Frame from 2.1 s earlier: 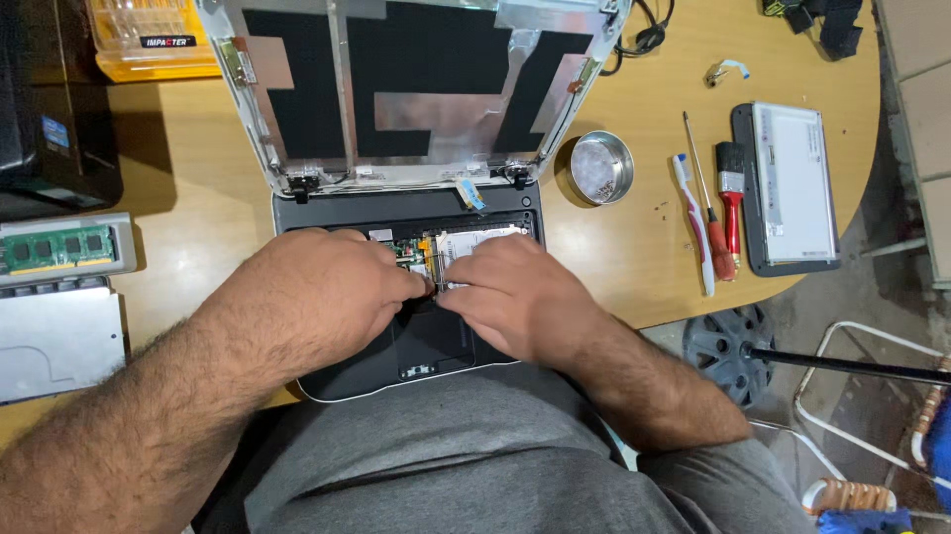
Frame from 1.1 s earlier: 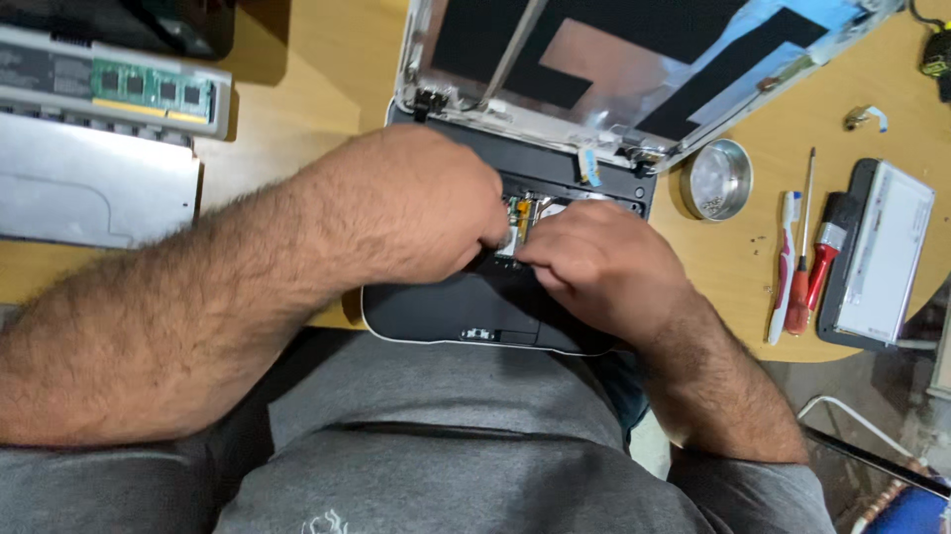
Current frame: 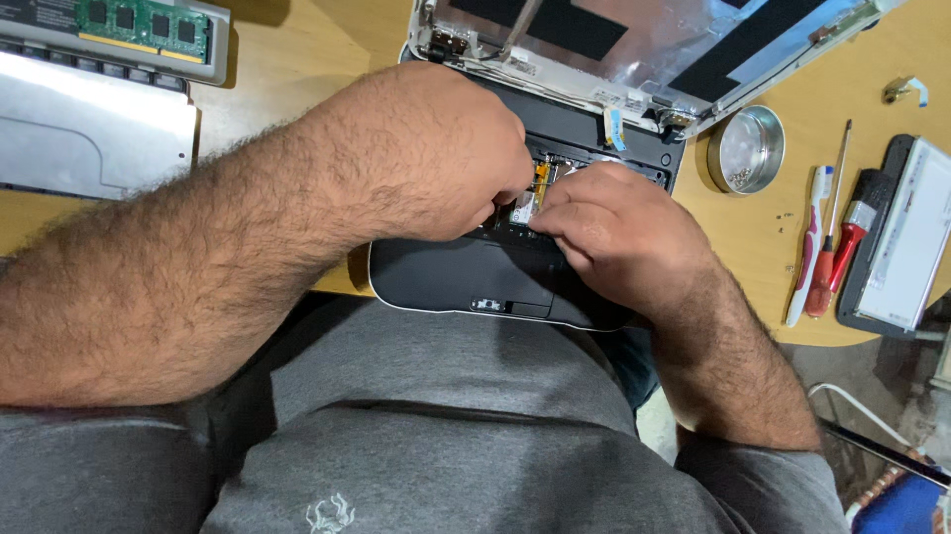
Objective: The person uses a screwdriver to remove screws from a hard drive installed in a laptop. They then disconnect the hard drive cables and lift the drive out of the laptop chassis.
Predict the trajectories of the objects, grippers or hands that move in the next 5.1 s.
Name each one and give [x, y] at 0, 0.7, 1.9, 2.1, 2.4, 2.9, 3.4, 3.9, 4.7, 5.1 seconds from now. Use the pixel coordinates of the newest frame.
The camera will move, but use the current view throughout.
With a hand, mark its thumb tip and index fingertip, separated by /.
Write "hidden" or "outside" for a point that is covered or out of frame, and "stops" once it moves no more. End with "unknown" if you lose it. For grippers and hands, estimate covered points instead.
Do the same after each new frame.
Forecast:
thin antenna wires: [541, 205] [557, 222] [554, 225] [550, 223] [547, 221] [551, 221] [544, 220] [545, 214] [549, 190] [548, 189]
left hand: [483, 197]/[476, 195] [526, 222]/[512, 213] [540, 210]/[521, 201] [538, 212]/[521, 198] [539, 207]/[516, 193] [540, 208]/[513, 198] [536, 217]/[514, 201] [536, 215]/[516, 202] [492, 139]/[468, 140] [475, 157]/[470, 171]
right hand: [549, 220]/[533, 223] [574, 227]/[560, 240] [570, 216]/[560, 230] [563, 212]/[554, 215] [550, 210]/[555, 208] [563, 206]/[565, 211] [563, 207]/[554, 220] [568, 207]/[557, 218] [551, 209]/[544, 220] [541, 213]/[538, 224]

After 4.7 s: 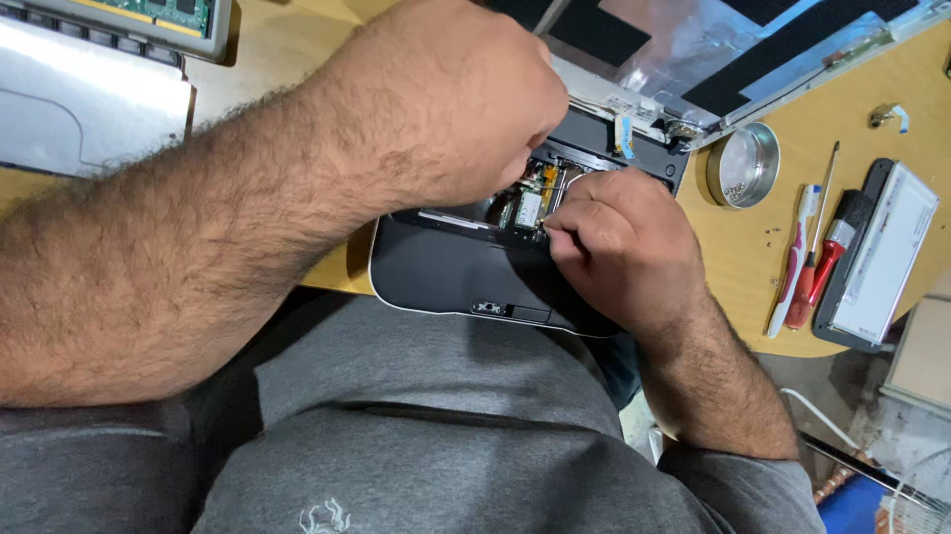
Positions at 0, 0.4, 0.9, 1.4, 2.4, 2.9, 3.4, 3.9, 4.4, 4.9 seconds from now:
left hand: [511, 138]/[486, 136] [490, 154]/[483, 168] [494, 156]/[487, 168] [487, 153]/[481, 170] [486, 157]/[482, 175] [484, 159]/[487, 174] [455, 164]/[462, 189] [463, 165]/[469, 183] stops
right hand: [565, 212]/[558, 224] [554, 216]/[551, 226] [552, 218]/[552, 227] [576, 217]/[570, 237] [564, 218]/[559, 238] [554, 218]/[542, 231] [555, 228]/[544, 228] stops

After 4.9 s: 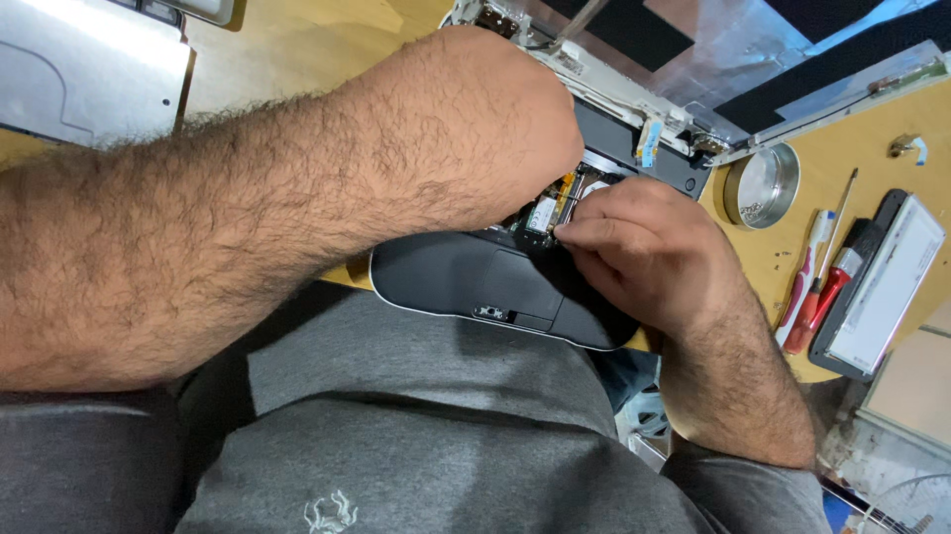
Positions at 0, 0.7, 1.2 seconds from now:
right hand: [568, 239]/[558, 235] [569, 236]/[557, 235] [559, 221]/[570, 237]

